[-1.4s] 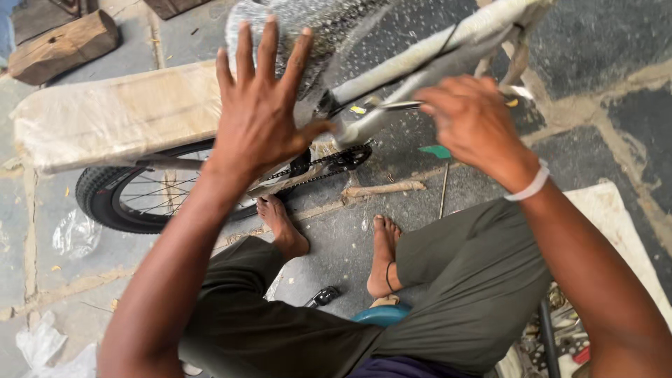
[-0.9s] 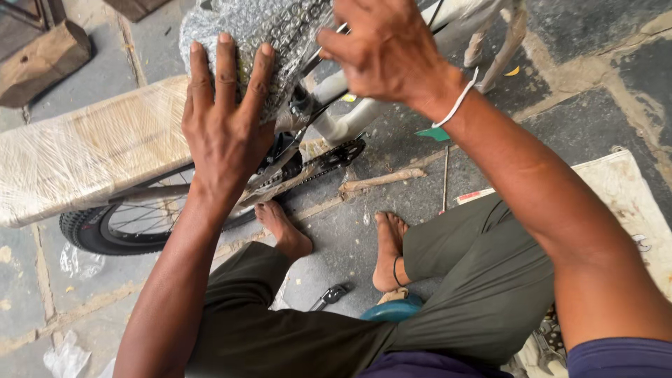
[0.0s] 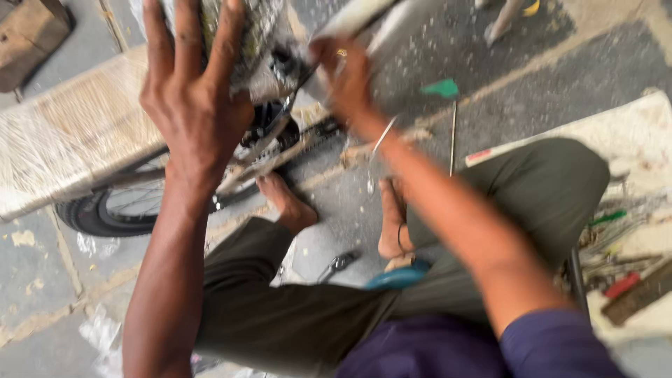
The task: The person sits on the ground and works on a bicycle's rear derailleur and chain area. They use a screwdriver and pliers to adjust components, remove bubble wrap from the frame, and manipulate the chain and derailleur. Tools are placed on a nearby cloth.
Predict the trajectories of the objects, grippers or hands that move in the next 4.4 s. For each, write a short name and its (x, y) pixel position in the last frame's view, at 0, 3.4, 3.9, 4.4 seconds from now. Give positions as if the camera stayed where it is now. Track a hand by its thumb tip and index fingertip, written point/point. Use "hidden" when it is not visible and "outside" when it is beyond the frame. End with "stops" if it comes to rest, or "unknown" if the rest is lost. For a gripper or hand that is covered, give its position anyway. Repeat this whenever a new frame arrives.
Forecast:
long silver ring spanner: hidden (306, 11) (521, 137) (607, 105)
left hand: (206, 82)/(232, 3) (206, 96)/(230, 23) (282, 137)/(245, 96) (257, 186)/(250, 164)
right hand: (288, 23)/(293, 15) (313, 28)/(326, 7) (422, 162)/(437, 163) (614, 110)/(568, 140)

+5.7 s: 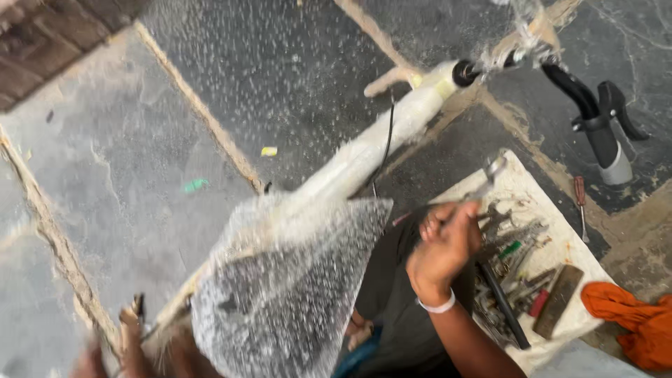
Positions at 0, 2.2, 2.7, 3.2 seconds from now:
long silver ring spanner: (472, 195) (237, 152) hidden hidden
left hand: (192, 326)/(183, 299) (22, 189)/(23, 193) (44, 193)/(19, 202) (23, 187)/(16, 190)
right hand: (479, 208)/(445, 216) (261, 168)/(277, 154) unknown

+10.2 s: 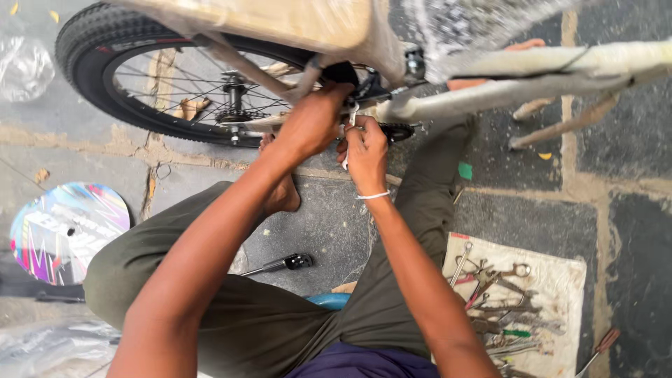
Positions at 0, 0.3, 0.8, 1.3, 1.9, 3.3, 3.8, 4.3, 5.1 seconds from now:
small silver open-end wrench: (350, 134) (350, 110) (369, 134) (375, 154) (382, 178) (375, 101) (371, 123) (415, 90) hidden
left hand: (337, 118)/(345, 93) (346, 114)/(349, 98) (338, 105)/(351, 92) (339, 110)/(348, 90) (339, 104)/(347, 89) (327, 117)/(341, 85) (344, 107)/(347, 87) (395, 103)/(396, 83) (389, 106)/(396, 94)
right hand: (352, 127)/(350, 122) (341, 121)/(349, 107) (372, 135)/(363, 135) (368, 119)/(372, 102) (378, 160)/(373, 160) (369, 105)/(378, 107) (373, 134)/(376, 123) (421, 93)/(425, 80) (454, 113)/(449, 101)

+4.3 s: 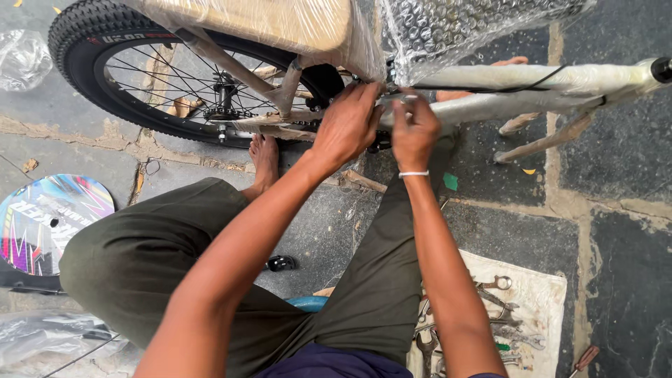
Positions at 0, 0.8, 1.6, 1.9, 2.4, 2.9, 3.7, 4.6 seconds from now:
small silver open-end wrench: (397, 99) hidden hidden hidden (373, 196) stops
left hand: (374, 109)/(375, 90) (369, 112)/(376, 101) (372, 114)/(378, 99) (343, 122)/(349, 93) (347, 114)/(341, 104) (350, 109)/(336, 101) (360, 115)/(346, 91) (364, 105)/(354, 85)
right hand: (402, 102)/(406, 90) (431, 121)/(427, 111) (336, 189)/(351, 193) (343, 196)/(350, 186) (358, 93)/(361, 83) (354, 99)/(345, 96) (375, 107)/(369, 112) (346, 183)/(356, 173)

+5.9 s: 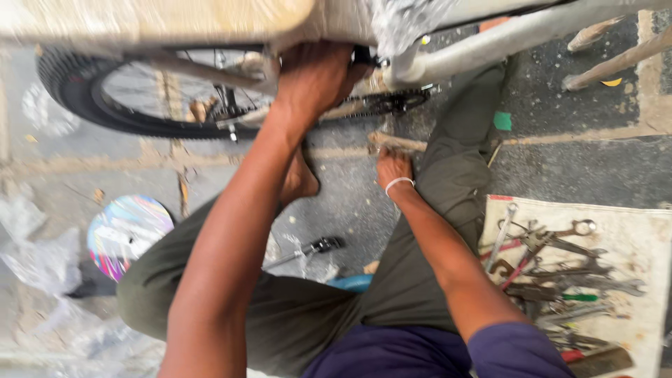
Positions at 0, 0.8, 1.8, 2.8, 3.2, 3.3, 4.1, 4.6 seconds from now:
small silver open-end wrench: (380, 151) (376, 70) (383, 65) (344, 88) hidden hidden hidden (381, 206)
left hand: (369, 69)/(353, 46) (347, 79)/(334, 50) (347, 75)/(332, 52) (347, 77)/(332, 60) (341, 81)/(321, 63) (346, 81)/(325, 58) (357, 78)/(347, 59) (362, 71)/(331, 66)
right hand: (378, 164)/(381, 153) (375, 81)/(364, 71) (385, 71)/(375, 75) (336, 98)/(339, 97) (368, 97)/(370, 87) (356, 65)/(355, 60) (364, 47)/(358, 33) (378, 30)/(368, 18)

